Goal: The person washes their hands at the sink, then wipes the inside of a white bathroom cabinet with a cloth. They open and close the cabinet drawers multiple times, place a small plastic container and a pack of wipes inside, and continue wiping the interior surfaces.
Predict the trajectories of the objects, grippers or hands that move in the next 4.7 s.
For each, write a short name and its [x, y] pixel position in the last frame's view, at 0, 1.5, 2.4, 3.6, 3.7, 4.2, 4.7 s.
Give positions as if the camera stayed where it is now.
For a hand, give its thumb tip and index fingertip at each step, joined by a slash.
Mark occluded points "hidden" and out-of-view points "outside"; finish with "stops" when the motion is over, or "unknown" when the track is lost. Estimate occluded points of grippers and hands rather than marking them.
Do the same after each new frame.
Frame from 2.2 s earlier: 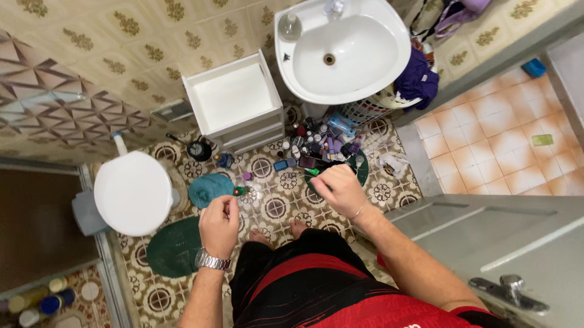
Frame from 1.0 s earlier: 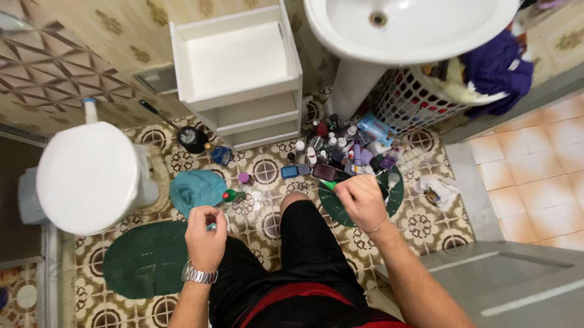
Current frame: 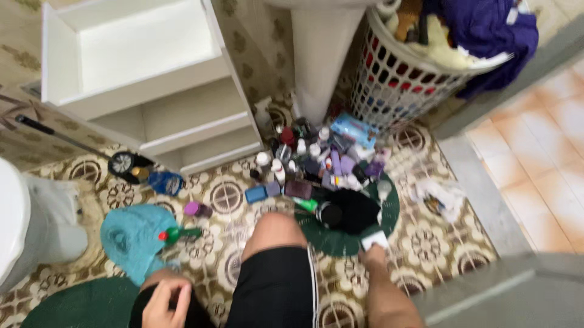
white rectangular sponge: [374, 241] [271, 152] [33, 103] outside outside outside outside
left hand: [187, 282]/[185, 282] [155, 204]/[156, 195] [20, 102]/[40, 69] outside outside outside outside
right hand: [353, 247]/[369, 240] [285, 172]/[287, 147] [121, 85]/[97, 100] outside outside outside outside

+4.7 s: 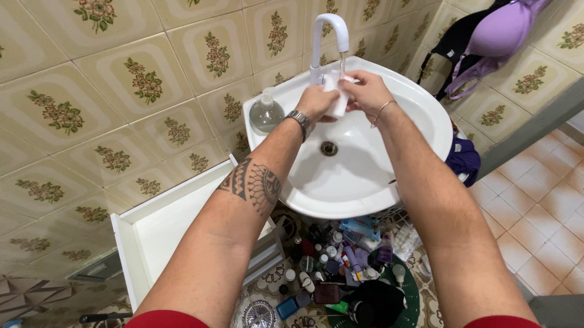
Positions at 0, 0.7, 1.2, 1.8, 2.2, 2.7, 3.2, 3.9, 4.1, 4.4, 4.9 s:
left hand: [353, 78]/[351, 88] [358, 95]/[337, 79] [350, 127]/[332, 124] [354, 80]/[340, 94] [353, 82]/[345, 103] [342, 81]/[340, 98] [346, 88]/[340, 105] [402, 90]/[359, 54] [410, 97]/[360, 60] [392, 105]/[355, 64] [382, 126]/[351, 82]
right hand: [338, 80]/[335, 78] [328, 54]/[323, 70] [328, 54]/[333, 65] [359, 82]/[341, 100] [359, 84]/[342, 105] [347, 83]/[334, 101] [350, 83]/[334, 104] [390, 86]/[351, 71] [397, 97]/[369, 78] [381, 102]/[354, 91] [361, 121]/[345, 110]

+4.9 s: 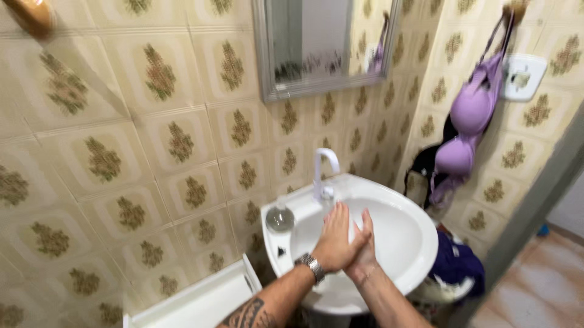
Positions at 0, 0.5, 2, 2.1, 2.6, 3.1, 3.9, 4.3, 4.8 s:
white rectangular sponge: hidden hidden [322, 231] [301, 228] outside [208, 304] outside outside outside
left hand: [370, 229]/[343, 197] [371, 248]/[343, 212] outside outside outside outside outside outside outside
right hand: [356, 227]/[343, 219] [344, 232]/[337, 223] [320, 239]/[312, 219] [297, 233]/[290, 212] outside/[186, 327] [209, 312]/[207, 304] outside outside outside

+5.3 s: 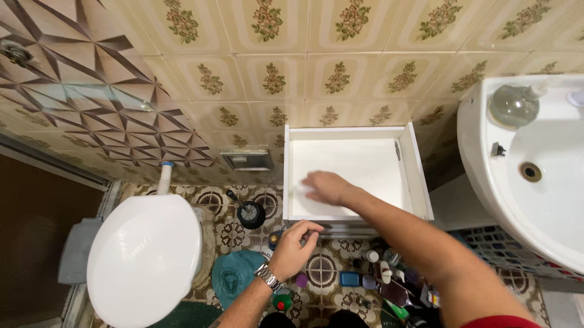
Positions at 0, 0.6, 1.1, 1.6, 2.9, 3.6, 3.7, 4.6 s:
white rectangular sponge: [302, 189] [300, 184] [329, 201] [308, 184] [356, 144] [297, 141] [308, 140] [299, 134]
left hand: [317, 234]/[320, 229] [317, 234]/[320, 230] [317, 234]/[319, 229] [323, 239]/[326, 235] [345, 243]/[348, 238] [339, 243]/[341, 239] [336, 243]/[338, 240] [333, 246]/[336, 243]
right hand: [311, 197]/[306, 186] [309, 193]/[305, 183] [338, 214]/[331, 204] [318, 191]/[311, 179] [355, 152]/[361, 145] [304, 149]/[304, 140] [315, 145]/[317, 137] [294, 141]/[301, 131]

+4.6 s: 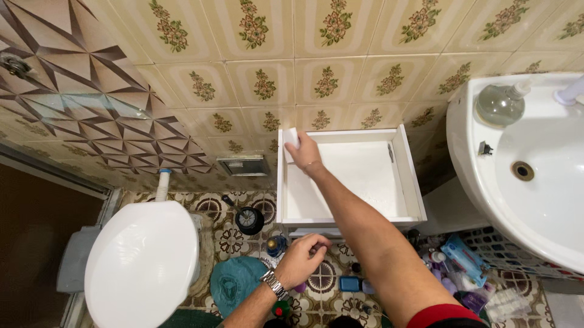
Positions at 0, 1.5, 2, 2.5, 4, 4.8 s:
white rectangular sponge: [291, 138] [289, 173] [308, 161] [336, 207] [367, 150] [345, 203]
left hand: [324, 248]/[327, 245] [314, 247]/[316, 242] [322, 252]/[324, 247] [334, 261]/[337, 256] [340, 267]/[344, 265] [350, 253]/[355, 248]
right hand: [287, 145]/[293, 135] [286, 182]/[293, 167] [314, 170]/[308, 157] [347, 209]/[332, 199] [373, 160]/[371, 154] [353, 205]/[342, 196]

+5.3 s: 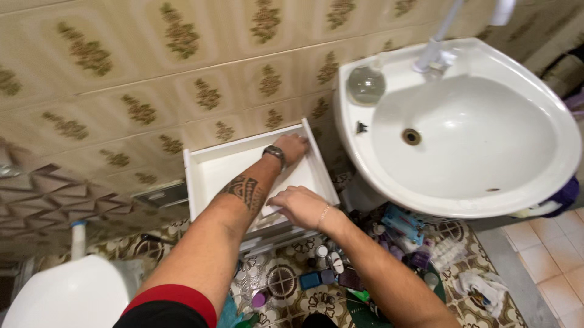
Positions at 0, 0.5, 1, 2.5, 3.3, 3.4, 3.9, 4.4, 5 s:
white rectangular sponge: [270, 210] [310, 220] [319, 230] [268, 235] hidden hidden hidden hidden hidden
left hand: [305, 148]/[308, 148] [319, 149]/[317, 145] [438, 62]/[436, 63] outside outside outside outside [273, 323]/[275, 320] [285, 313]/[286, 309]
right hand: [281, 212]/[269, 204] [314, 225]/[311, 197] [323, 228]/[326, 204] [267, 240]/[269, 226] [261, 187]/[256, 177] [242, 193]/[237, 184] [272, 213]/[268, 206] [236, 221]/[237, 212] unknown

